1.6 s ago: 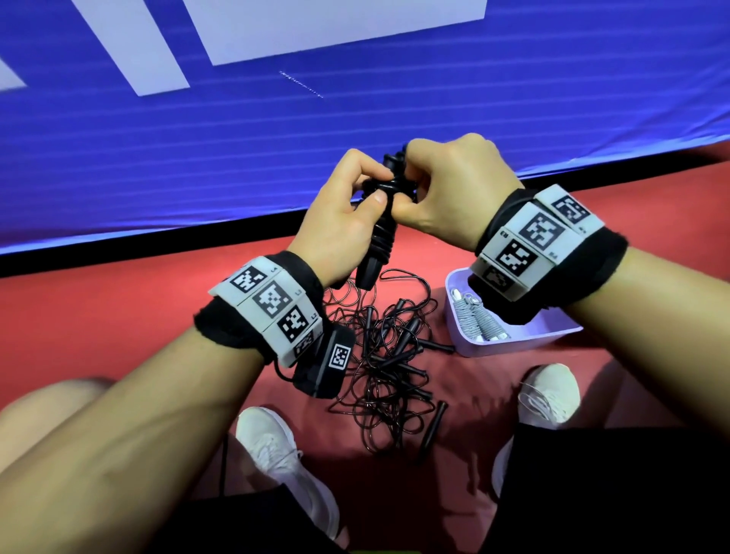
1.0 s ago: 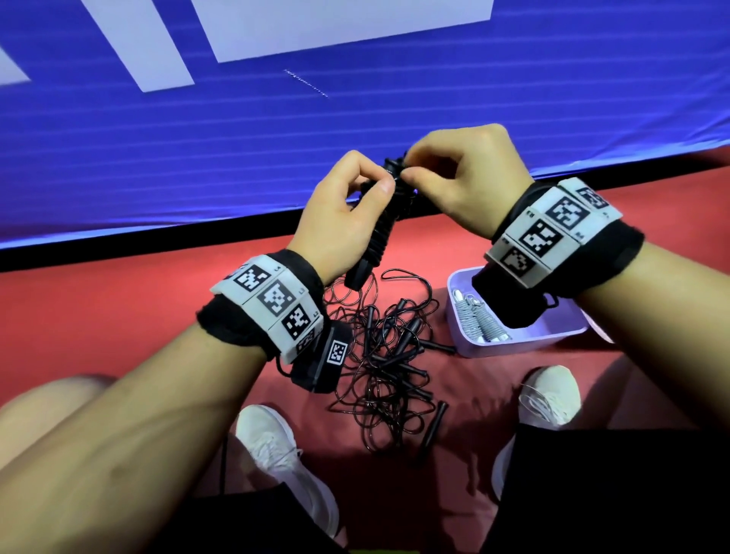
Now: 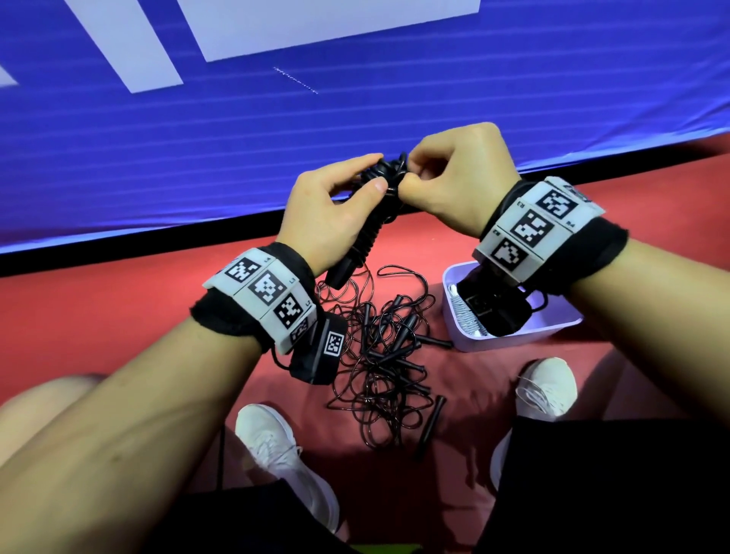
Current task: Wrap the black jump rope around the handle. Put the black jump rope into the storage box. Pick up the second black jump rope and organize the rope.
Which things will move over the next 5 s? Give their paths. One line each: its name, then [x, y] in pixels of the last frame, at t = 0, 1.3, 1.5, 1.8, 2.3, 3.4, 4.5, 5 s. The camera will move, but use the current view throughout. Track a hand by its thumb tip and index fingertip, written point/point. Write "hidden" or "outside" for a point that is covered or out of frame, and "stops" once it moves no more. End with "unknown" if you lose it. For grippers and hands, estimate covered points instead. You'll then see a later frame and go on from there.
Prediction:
black jump rope: [373, 212] [386, 196] [388, 189] [393, 175] [458, 188] [499, 310] [511, 311] [511, 311]
black jump rope: hidden hidden hidden hidden hidden hidden [368, 340] [353, 311]
left hand: [381, 179]/[383, 152] [393, 184]/[396, 133] [392, 167]/[384, 116] [404, 145]/[384, 94] [463, 168]/[450, 146] [496, 310]/[500, 299] [363, 326]/[365, 326] [354, 273]/[349, 296]
right hand: [405, 176]/[414, 182] [424, 150]/[414, 146] [427, 147]/[432, 137] [409, 156]/[429, 139] [466, 191]/[478, 165] [509, 313]/[503, 304] [388, 369]/[376, 359] [345, 299]/[349, 297]

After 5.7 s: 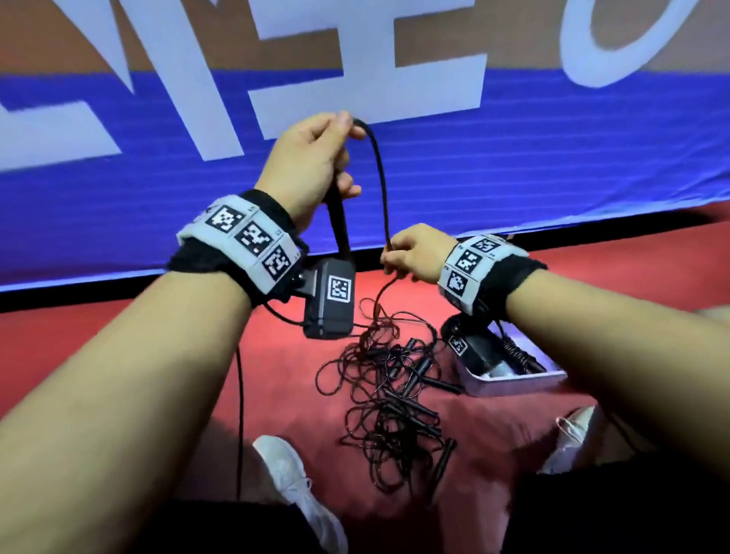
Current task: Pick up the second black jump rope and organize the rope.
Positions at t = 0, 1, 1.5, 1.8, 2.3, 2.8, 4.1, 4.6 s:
black jump rope: [363, 228] [407, 242] [381, 238] [393, 253] [386, 246] [398, 260] [387, 252] [358, 257]
left hand: [344, 116]/[363, 138] [417, 245]/[412, 251] [384, 201]/[379, 220] [399, 248]/[396, 255] [382, 204]/[385, 223] [403, 257]/[399, 262] [388, 214]/[384, 231] [351, 187]/[350, 202]
right hand: [383, 256]/[385, 268] [434, 147]/[427, 155] [391, 263]/[386, 265] [426, 187]/[425, 194] [406, 251]/[398, 244] [431, 180]/[425, 186] [388, 266]/[387, 271] [371, 292]/[368, 268]

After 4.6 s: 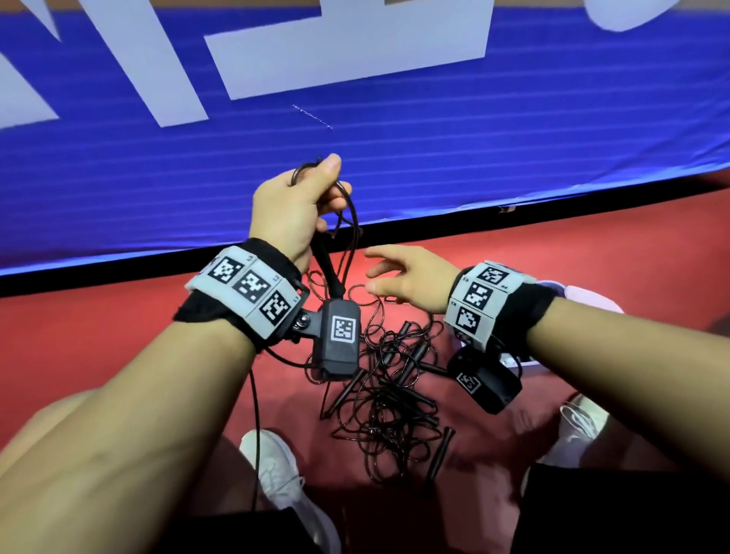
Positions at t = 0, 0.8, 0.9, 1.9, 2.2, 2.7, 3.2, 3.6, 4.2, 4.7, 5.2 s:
black jump rope: [344, 246] [383, 250] [385, 251] [367, 254] [353, 242] [390, 260] [356, 254] [376, 255] [354, 255] [379, 255] [353, 255]
left hand: [332, 158]/[332, 178] [388, 224]/[386, 225] [396, 251]/[393, 253] [369, 198]/[367, 223] [324, 176]/[328, 201] [405, 266]/[408, 270] [351, 191]/[354, 202] [396, 257]/[394, 266] [359, 194]/[360, 203] [386, 245]/[385, 252] [338, 173]/[345, 196]
right hand: [361, 285]/[357, 255] [405, 185]/[401, 204] [412, 173]/[406, 191] [382, 275]/[374, 272] [386, 272]/[382, 275] [435, 156]/[429, 169] [380, 276]/[379, 284] [447, 156]/[441, 159] [370, 274]/[369, 280] [460, 143]/[457, 147] [379, 264]/[375, 275]

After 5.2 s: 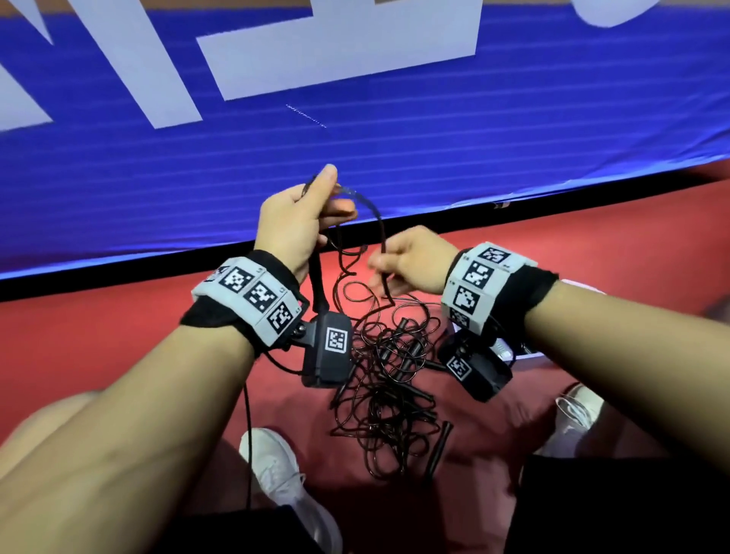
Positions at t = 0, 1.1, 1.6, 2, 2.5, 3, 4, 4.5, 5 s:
black jump rope: [348, 251] [355, 251] [385, 256] [384, 250] [358, 251] [366, 254] [366, 257] [378, 236] [378, 217]
left hand: [331, 170]/[338, 192] [350, 177]/[357, 201] [409, 259]/[403, 226] [387, 231]/[393, 235] [361, 191]/[363, 206] [373, 236]/[383, 233] [382, 267]/[376, 255] [380, 239]/[391, 238] [368, 232]/[381, 219]
right hand: [374, 259]/[369, 271] [384, 224]/[379, 238] [430, 145]/[415, 156] [429, 138]/[429, 150] [386, 216]/[382, 226] [449, 177]/[471, 166] [393, 177]/[425, 207] [426, 159]/[414, 164] [435, 152]/[421, 147]

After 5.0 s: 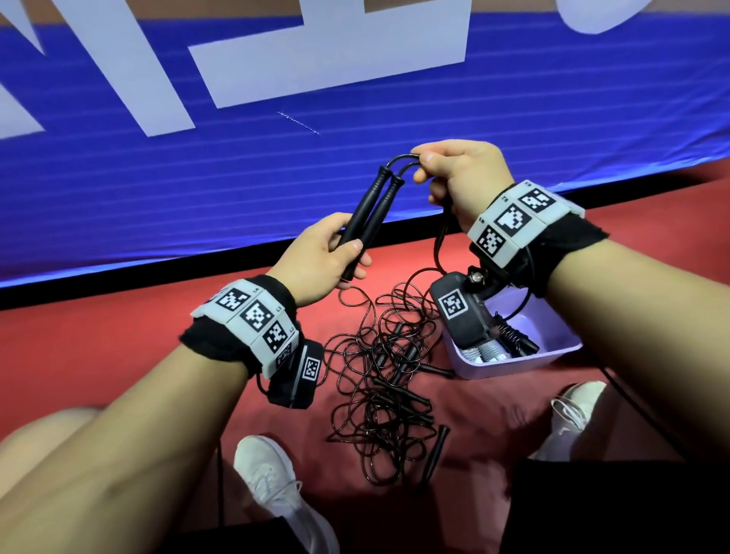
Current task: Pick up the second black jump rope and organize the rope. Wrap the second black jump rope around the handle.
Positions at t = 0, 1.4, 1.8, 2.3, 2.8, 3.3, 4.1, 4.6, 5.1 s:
black jump rope: [370, 223] [358, 200] [320, 173] [312, 177] [251, 169] [284, 213] [382, 248] [324, 193] [322, 190]
left hand: [360, 238]/[372, 224] [357, 223]/[356, 229] [334, 191]/[327, 197] [327, 183]/[334, 179] [271, 173]/[276, 177] [290, 234]/[285, 212] [380, 265]/[375, 271] [327, 212]/[315, 213] [324, 200]/[316, 219]
right hand: [425, 158]/[411, 154] [424, 148]/[419, 155] [367, 232]/[360, 242] [348, 256]/[350, 277] [350, 258]/[360, 276] [364, 258]/[369, 267] [384, 233]/[389, 236] [340, 256]/[345, 271] [345, 233]/[355, 255]

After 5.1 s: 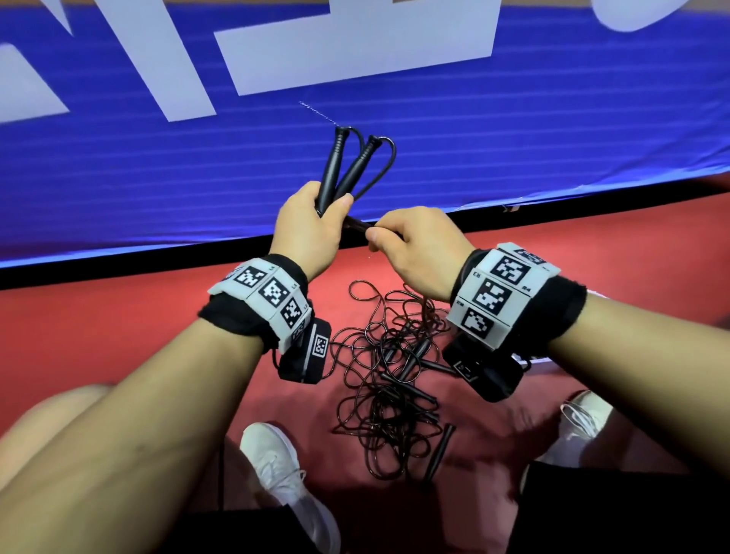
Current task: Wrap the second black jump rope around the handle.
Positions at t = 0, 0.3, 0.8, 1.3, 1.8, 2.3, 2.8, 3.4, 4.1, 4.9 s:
black jump rope: [344, 180] [347, 190] [365, 228] [411, 283] [418, 221] [362, 203] [341, 187] [342, 200] [402, 272] [365, 188]
left hand: [345, 191]/[336, 210] [344, 204]/[334, 221] [365, 237]/[355, 242] [423, 298]/[414, 293] [397, 237]/[410, 205] [365, 213]/[344, 228] [342, 192]/[325, 217] [342, 207]/[328, 228] [413, 285]/[392, 287] [348, 185]/[348, 203]
right hand: [366, 224]/[374, 247] [370, 232]/[380, 253] [396, 212]/[393, 225] [388, 218]/[387, 230] [401, 241]/[407, 251] [372, 242]/[372, 257] [364, 235]/[372, 252] [373, 256]/[375, 258] [388, 222]/[391, 230] [350, 277]/[350, 276]

